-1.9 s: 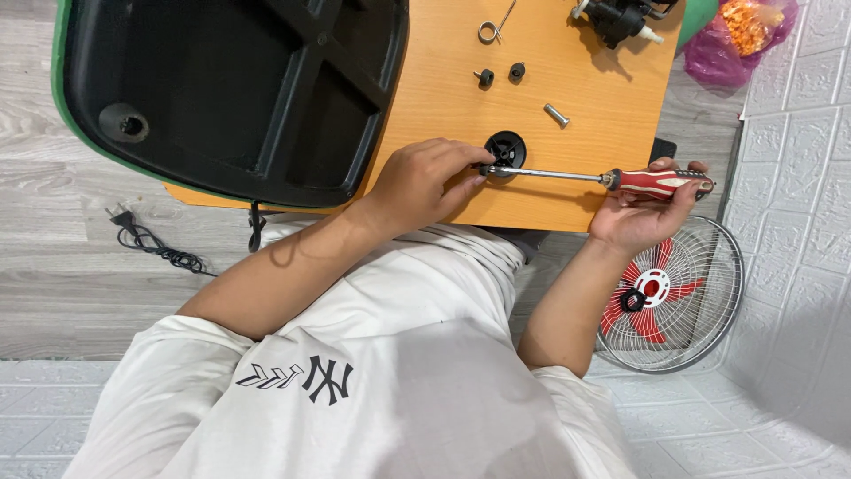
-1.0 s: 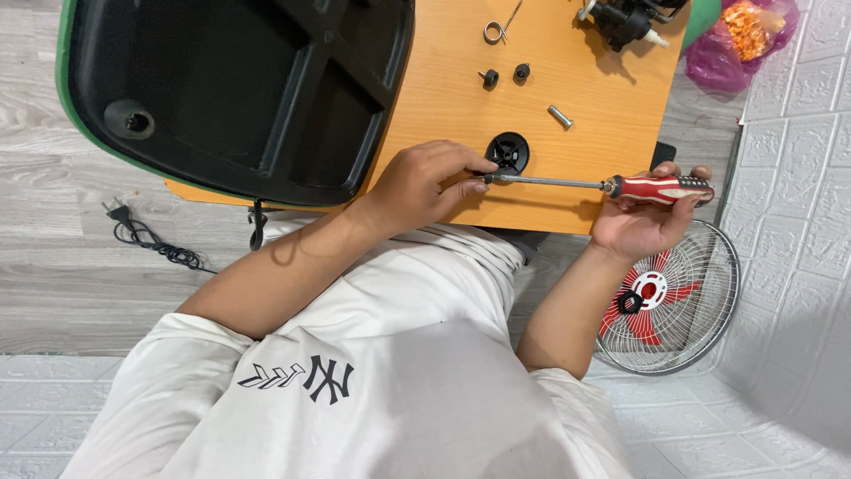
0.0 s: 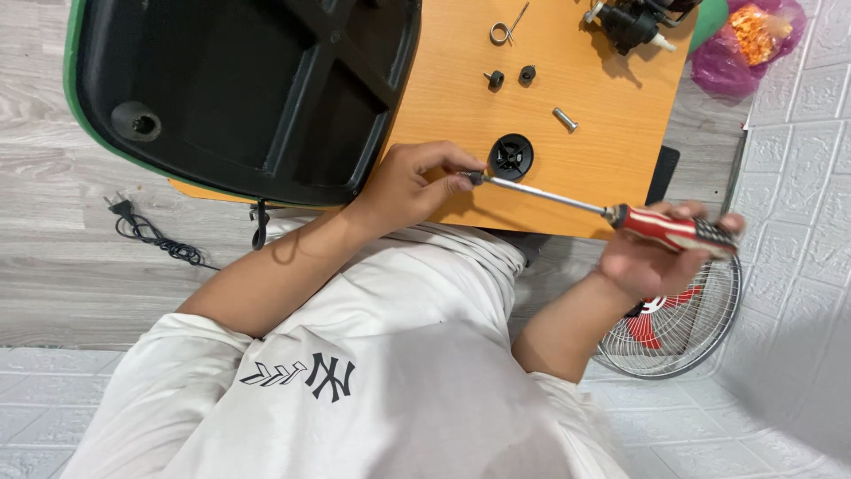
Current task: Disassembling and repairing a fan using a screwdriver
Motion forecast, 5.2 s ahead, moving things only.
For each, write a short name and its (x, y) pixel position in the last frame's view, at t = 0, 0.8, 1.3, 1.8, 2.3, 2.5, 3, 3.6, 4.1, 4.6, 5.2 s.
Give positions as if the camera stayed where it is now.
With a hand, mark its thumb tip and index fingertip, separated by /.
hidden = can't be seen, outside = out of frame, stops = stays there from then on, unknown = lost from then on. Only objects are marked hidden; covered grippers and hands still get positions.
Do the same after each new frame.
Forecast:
screwdriver with stars-and-stripes handle: (618, 216) (633, 301) (622, 294) (620, 301) (617, 307) (607, 306) (609, 278) (592, 257) (582, 245) (574, 244) (563, 236)
black rubber foot with screw: (473, 177) (434, 250) (433, 250) (437, 248) (437, 245) (431, 238) (429, 251) (428, 241) (418, 236) (420, 240) (435, 246)
left hand: (466, 187)/(480, 170) (431, 257)/(435, 244) (432, 258)/(436, 244) (435, 253)/(440, 241) (433, 250)/(441, 238) (428, 245)/(435, 233) (435, 246)/(438, 246) (433, 256)/(440, 236) (422, 252)/(437, 216) (428, 254)/(432, 226) (434, 284)/(430, 205)
right hand: (697, 253)/(736, 226) (760, 364)/(786, 315) (741, 358)/(774, 313) (740, 374)/(775, 332) (725, 383)/(768, 349) (703, 386)/(749, 355) (705, 326)/(735, 291) (681, 283)/(699, 249) (675, 263)/(678, 229) (663, 259)/(667, 226) (639, 239)/(638, 208)

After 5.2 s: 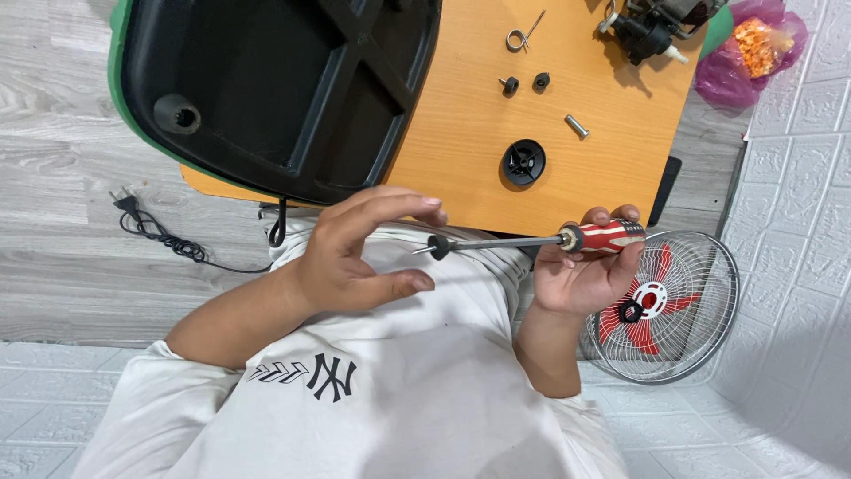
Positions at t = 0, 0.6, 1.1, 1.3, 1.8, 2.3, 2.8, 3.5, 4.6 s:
screwdriver with stars-and-stripes handle: (565, 239) (625, 226) (626, 216) (630, 208) (630, 182) (641, 183) (604, 172) (562, 145) (622, 173)
green and black fan base: (279, 87) (279, 87) (289, 62) (278, 72) (284, 123) (288, 125) (280, 176) (291, 182) (376, 165)
black rubber foot with screw: (437, 246) (528, 204) (532, 171) (534, 155) (518, 125) (506, 132) (451, 125) (382, 83) (481, 85)
left hand: (443, 285)/(441, 207) (281, 162)/(52, 14) (276, 145)/(209, 63) (270, 170)/(178, 86) (279, 295)/(165, 206) outside (236, 114)/outside (264, 121)/(319, 8) (388, 68)/outside
right hand: (641, 244)/(641, 214) (683, 245)/(678, 213) (681, 244)/(677, 211) (684, 237)/(683, 203) (693, 213)/(693, 176) (719, 212)/(714, 174) (684, 196)/(684, 160) (653, 178)/(662, 142) (704, 215)/(710, 184)

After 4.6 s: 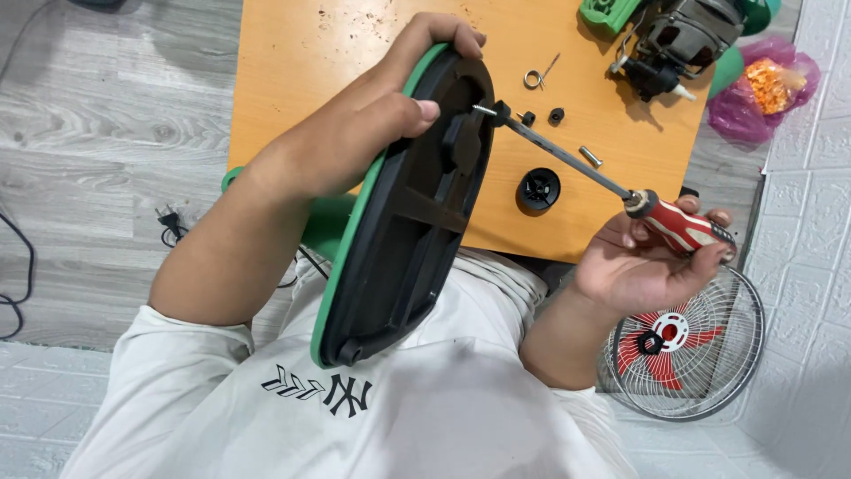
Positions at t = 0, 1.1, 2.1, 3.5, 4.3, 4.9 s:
screwdriver with stars-and-stripes handle: (637, 202) (631, 184) (646, 199) (694, 190) (704, 174) (738, 124)
black rubber foot with screw: (499, 113) (487, 86) (493, 82) (489, 88) stops
left hand: (418, 120)/(472, 52) (421, 120)/(475, 49) (427, 127)/(480, 53) (463, 98)/(481, 72) (472, 94)/(490, 69) (472, 93)/(494, 60)
right hand: (718, 248)/(725, 219) (710, 233)/(719, 202) (737, 268)/(762, 233) (822, 267)/(832, 219) (832, 248)/(825, 186) outside/(822, 157)

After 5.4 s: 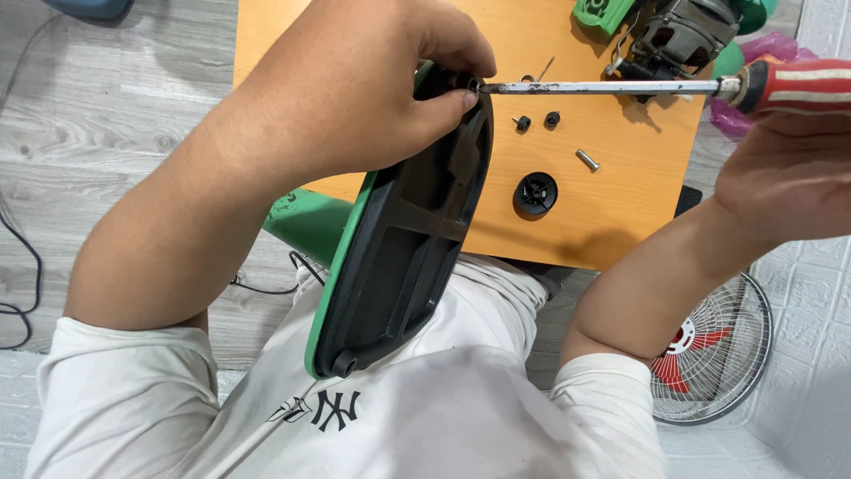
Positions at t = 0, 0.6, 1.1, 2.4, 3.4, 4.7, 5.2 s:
screwdriver with stars-and-stripes handle: (738, 88) (719, 105) (715, 112) (711, 121) (699, 134) (704, 141) (703, 143)
black rubber foot with screw: (471, 85) (465, 85) (464, 87) (454, 90) (450, 87) (442, 98) (442, 96)
left hand: (452, 95)/(476, 61) (445, 90)/(467, 52) (436, 80)/(471, 52) (432, 106)/(446, 69) (429, 95)/(443, 69) (411, 118)/(440, 71) (424, 109)/(441, 74)

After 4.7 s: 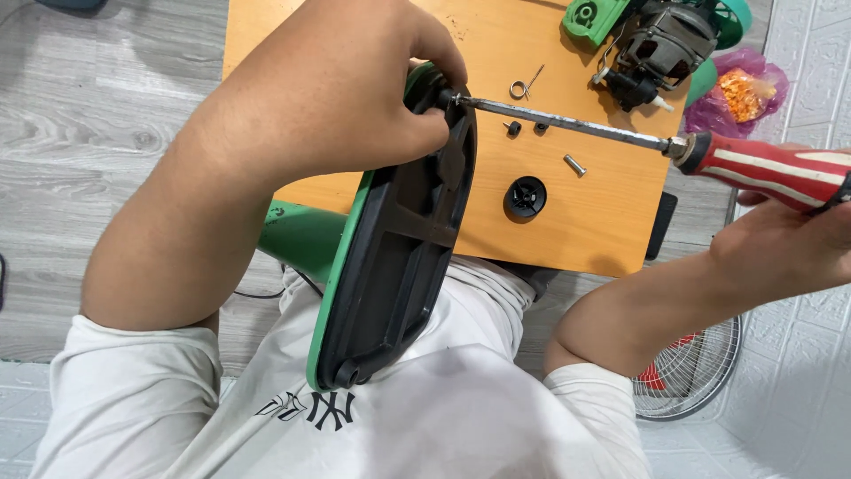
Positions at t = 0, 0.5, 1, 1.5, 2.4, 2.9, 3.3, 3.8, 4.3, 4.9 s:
screwdriver with stars-and-stripes handle: (687, 150) (685, 152) (683, 165) (695, 166) (681, 154) (673, 192) (596, 183) (638, 261) (654, 274) (664, 122)
green and black fan base: (396, 224) (399, 226) (395, 232) (393, 235) (389, 242) (392, 261) (396, 278) (371, 300) (393, 248) (430, 64)
black rubber foot with screw: (447, 98) (447, 96) (446, 101) (446, 106) (430, 98) (425, 128) (398, 158) (342, 216) (400, 186) outside
left hand: (416, 117)/(446, 72) (429, 108)/(446, 75) (423, 115)/(447, 76) (419, 134)/(445, 65) (402, 128)/(432, 92) (384, 152)/(429, 108) (360, 150)/(404, 148) (282, 180)/(347, 210) (385, 175)/(388, 188) outside
right hand: (850, 231)/(836, 178) outside/(826, 180) (781, 245)/(831, 172) (806, 233)/(800, 200) outside/(803, 192) (767, 264)/(789, 214) (665, 231)/(735, 158) (736, 286)/(744, 236) (740, 300)/(717, 237) (793, 127)/(790, 91)

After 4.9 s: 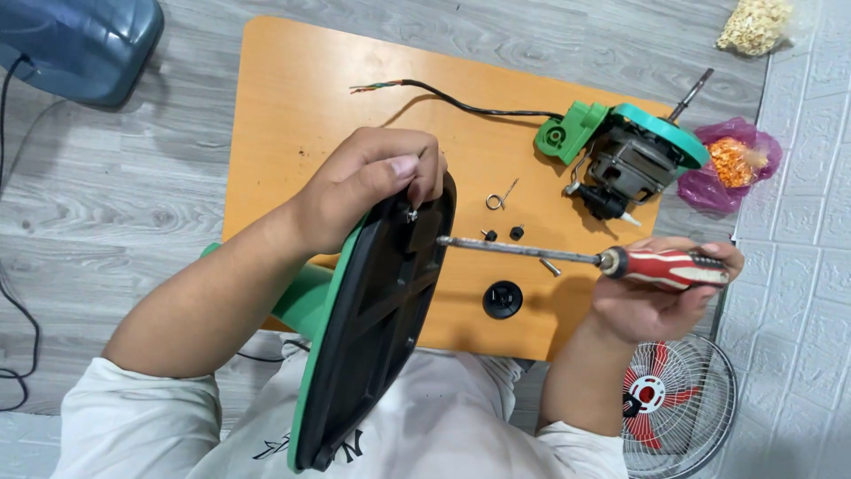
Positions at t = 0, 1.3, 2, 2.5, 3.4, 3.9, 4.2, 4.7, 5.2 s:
screwdriver with stars-and-stripes handle: (609, 262) (630, 175) (639, 182) (639, 188) (645, 202) (653, 221) (661, 215) (684, 260) (693, 240)
green and black fan base: (372, 313) (376, 239) (380, 229) (380, 229) (372, 224) (362, 221) (368, 226) stops
black rubber foot with screw: (407, 214) (419, 130) (424, 132) (422, 130) (411, 127) (401, 119) (405, 121) stops
left hand: (407, 171)/(407, 205) (387, 184)/(405, 104) (390, 189)/(413, 121) (385, 185)/(411, 115) (379, 183)/(403, 109) (373, 171)/(396, 100) (373, 172)/(395, 101) (385, 169)/(407, 98) (383, 175)/(410, 98)
right hand: (711, 293)/(713, 254) (785, 169)/(746, 148) (786, 172)/(755, 146) (794, 201)/(761, 160) (812, 266)/(791, 176) (784, 237)/(807, 254) (788, 276)/(798, 206) (763, 331)/(790, 251) (729, 281)/(736, 232)

